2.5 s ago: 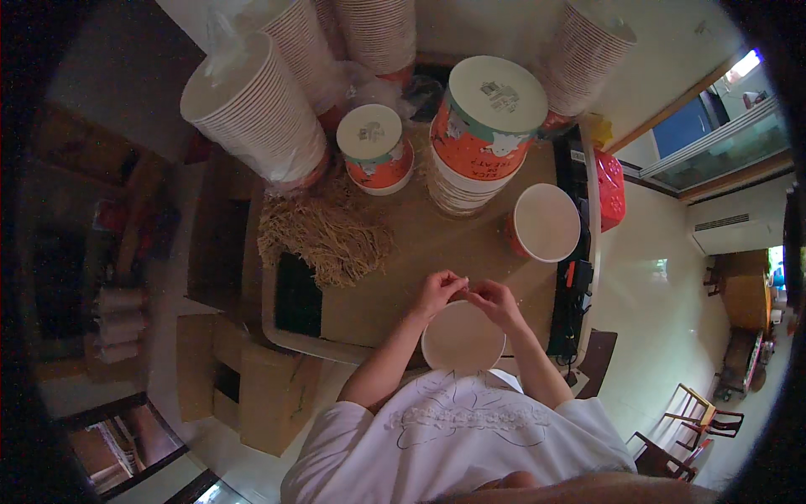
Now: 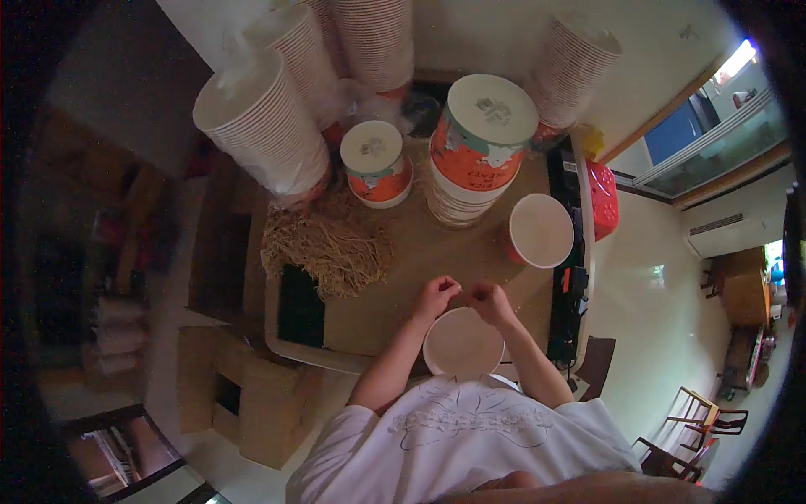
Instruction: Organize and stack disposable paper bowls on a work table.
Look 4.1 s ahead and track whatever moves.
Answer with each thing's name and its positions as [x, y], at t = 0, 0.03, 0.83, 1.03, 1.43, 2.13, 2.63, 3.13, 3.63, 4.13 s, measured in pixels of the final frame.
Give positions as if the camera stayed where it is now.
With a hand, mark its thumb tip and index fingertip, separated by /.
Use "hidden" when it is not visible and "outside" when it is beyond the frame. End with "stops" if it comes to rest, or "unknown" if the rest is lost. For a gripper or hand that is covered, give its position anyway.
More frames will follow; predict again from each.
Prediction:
orange and white paper bowl: [463, 343] [464, 342] [464, 343] [463, 343] [464, 345] [464, 344] [463, 346] [460, 306] [449, 322] [450, 325]
piece of tan twine: [463, 294] [464, 293] [464, 294] [465, 295] [464, 297] [465, 304] [465, 303] [470, 310] [486, 321] [482, 349]
left hand: [458, 288]/[458, 289] [458, 287]/[458, 288] [458, 293]/[455, 294] [459, 291]/[455, 291] [452, 291]/[449, 290] [456, 303]/[453, 301] [456, 296]/[455, 296] [452, 305]/[451, 302] [482, 348]/[484, 344] [461, 372]/[463, 369]
right hand: [468, 300]/[470, 300] [468, 300]/[471, 300] [474, 292]/[469, 296] [472, 297]/[469, 299] [473, 305]/[473, 307] [476, 309]/[471, 307] [479, 314]/[473, 311] [487, 324]/[496, 312] [500, 327]/[488, 333] [479, 286]/[470, 296]

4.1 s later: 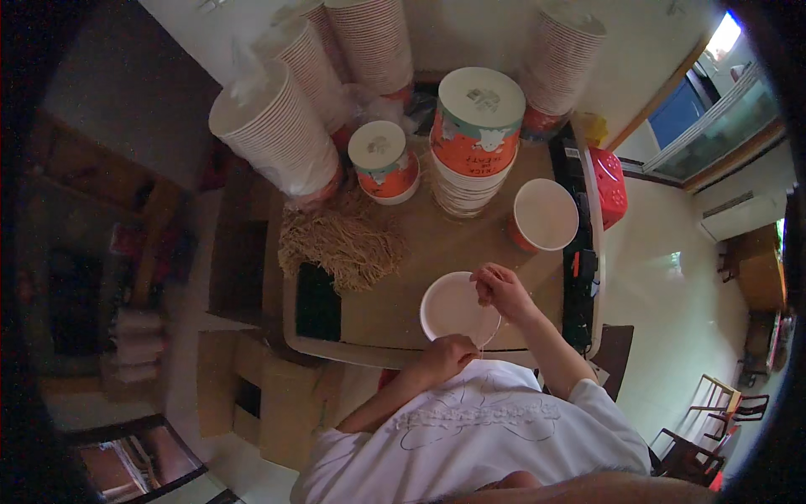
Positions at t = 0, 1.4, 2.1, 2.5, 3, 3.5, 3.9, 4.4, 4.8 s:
orange and white paper bowl: [460, 310] [456, 275] [459, 268] [460, 285] [474, 316] stops
piece of tan twine: [492, 333] [486, 325] [485, 320] [485, 319] [501, 305] [475, 305] [466, 305] [462, 287] [466, 289]
left hand: [473, 358]/[475, 354] [450, 317]/[446, 313] [441, 307]/[440, 303] [448, 303]/[449, 296] [457, 296]/[458, 288] [460, 288]/[463, 279] [467, 297]/[466, 296] [453, 277]/[456, 276] [456, 283]/[463, 279]
right hand: [486, 270]/[478, 280] [494, 339]/[490, 331] [493, 335]/[492, 327] [493, 328]/[493, 320] [507, 311]/[507, 307] [488, 305]/[480, 306] [471, 312]/[464, 314] [473, 297]/[473, 299] [470, 299]/[469, 300]

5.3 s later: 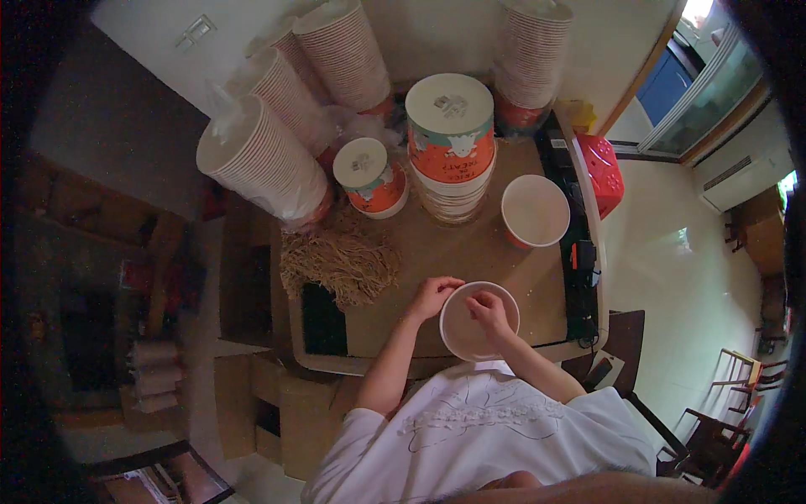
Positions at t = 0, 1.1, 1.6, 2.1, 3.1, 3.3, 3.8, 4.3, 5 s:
orange and white paper bowl: [479, 321] [480, 325] [475, 337] stops
left hand: [454, 289]/[462, 284] [461, 285]/[458, 278] [468, 305]/[467, 306] [460, 291]/[457, 289] [463, 295]/[464, 293] [465, 294]/[466, 294] [466, 298]/[467, 295] [464, 288]/[468, 290] [469, 291]/[471, 290]
right hand: [468, 300]/[467, 301] [466, 282]/[468, 278] [465, 290]/[464, 287] [468, 291]/[468, 293] [471, 291]/[472, 292] stops

